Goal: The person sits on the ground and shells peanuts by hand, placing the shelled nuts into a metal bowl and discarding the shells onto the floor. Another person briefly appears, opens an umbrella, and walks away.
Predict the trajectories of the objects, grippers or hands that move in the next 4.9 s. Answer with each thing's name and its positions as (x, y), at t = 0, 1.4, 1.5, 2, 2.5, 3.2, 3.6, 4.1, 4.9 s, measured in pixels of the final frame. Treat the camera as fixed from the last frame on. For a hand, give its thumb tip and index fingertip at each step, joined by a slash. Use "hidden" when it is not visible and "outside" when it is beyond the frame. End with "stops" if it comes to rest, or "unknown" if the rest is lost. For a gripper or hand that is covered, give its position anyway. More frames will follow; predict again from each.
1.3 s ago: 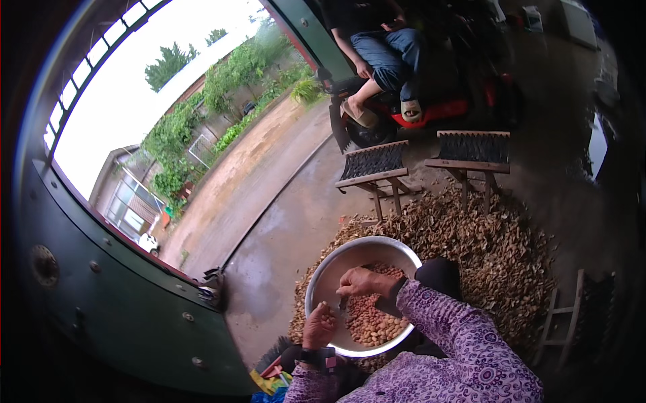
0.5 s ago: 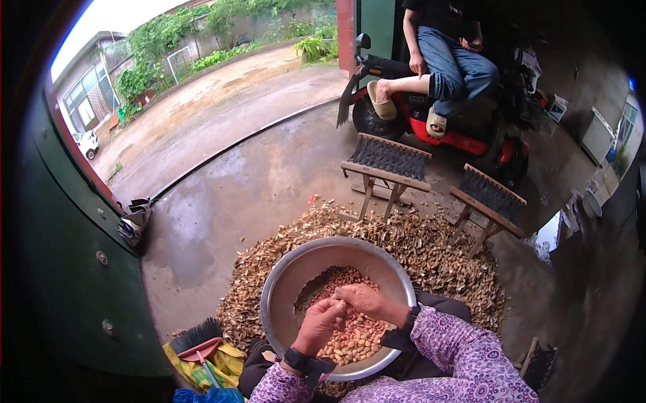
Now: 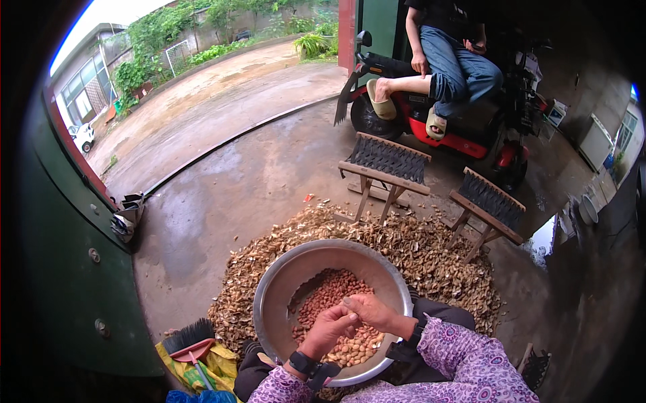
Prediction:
left hand: (352, 316)/(357, 316) (346, 312)/(348, 314) (343, 310)/(343, 311) (346, 310)/(349, 309) (348, 313)/(353, 310) stops

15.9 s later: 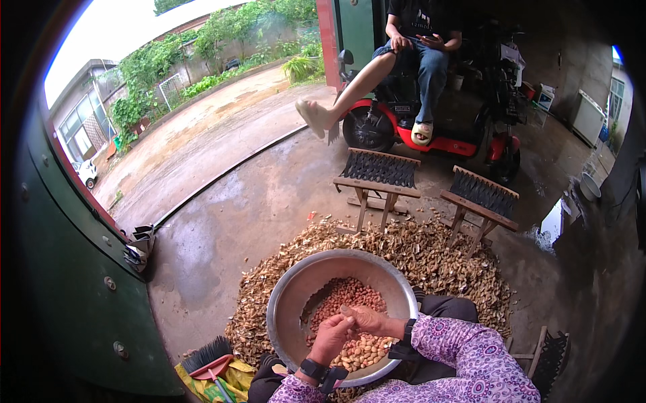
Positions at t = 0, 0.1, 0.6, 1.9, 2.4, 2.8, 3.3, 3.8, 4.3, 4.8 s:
left hand: (350, 319)/(355, 320) (349, 319)/(355, 320) (349, 319)/(357, 318) (348, 321)/(356, 320) (351, 316)/(357, 315) (355, 314)/(362, 312) (351, 302)/(360, 302) (350, 312)/(349, 308) (348, 315)/(347, 315) (351, 313)/(350, 314)
right hand: (346, 307)/(340, 327) (346, 308)/(341, 328) (347, 305)/(345, 328) (343, 322)/(326, 316) (340, 322)/(328, 320) (344, 321)/(335, 319) (349, 298)/(339, 312) (350, 295)/(349, 303) (345, 306)/(354, 315) (347, 302)/(357, 313)

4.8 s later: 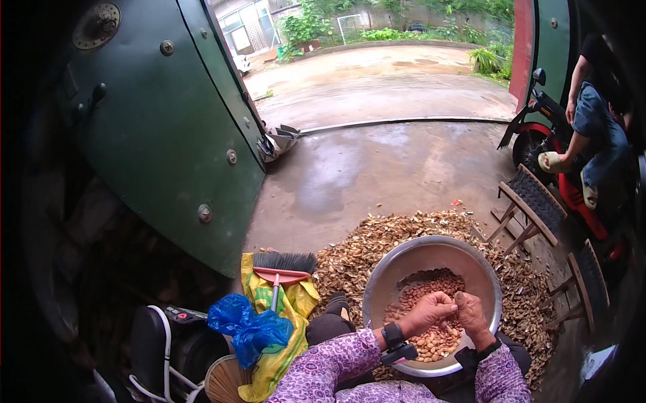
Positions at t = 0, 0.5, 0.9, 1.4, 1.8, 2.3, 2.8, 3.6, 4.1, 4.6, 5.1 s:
left hand: (454, 306)/(451, 307) (459, 303)/(456, 306) (455, 298)/(453, 303) (454, 303)/(453, 305) (454, 304)/(453, 310) (454, 300)/(455, 302) (453, 302)/(457, 306) (457, 302)/(461, 307) (458, 296)/(462, 298) (457, 296)/(453, 294) (456, 299)/(454, 301)
right hand: (461, 294)/(456, 310) (466, 292)/(456, 305) (467, 290)/(454, 305) (464, 294)/(452, 308) (459, 295)/(451, 309) (462, 289)/(453, 301) (462, 291)/(440, 295) (452, 303)/(437, 297) (456, 292)/(438, 294) (467, 283)/(450, 297) (462, 287)/(452, 303)

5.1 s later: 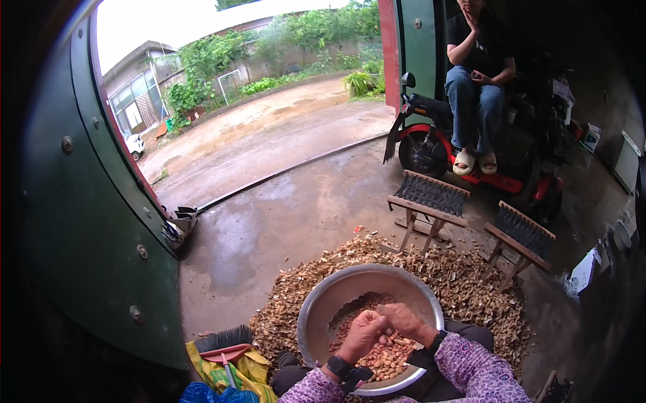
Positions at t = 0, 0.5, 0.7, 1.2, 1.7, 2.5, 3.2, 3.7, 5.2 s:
right hand: (381, 306)/(381, 322) (384, 309)/(383, 323) (383, 309)/(381, 322) (383, 311)/(382, 323) (392, 312)/(392, 314) (397, 304)/(391, 311) (385, 309)/(380, 320) (385, 309)/(384, 317) (394, 311)/(392, 314)

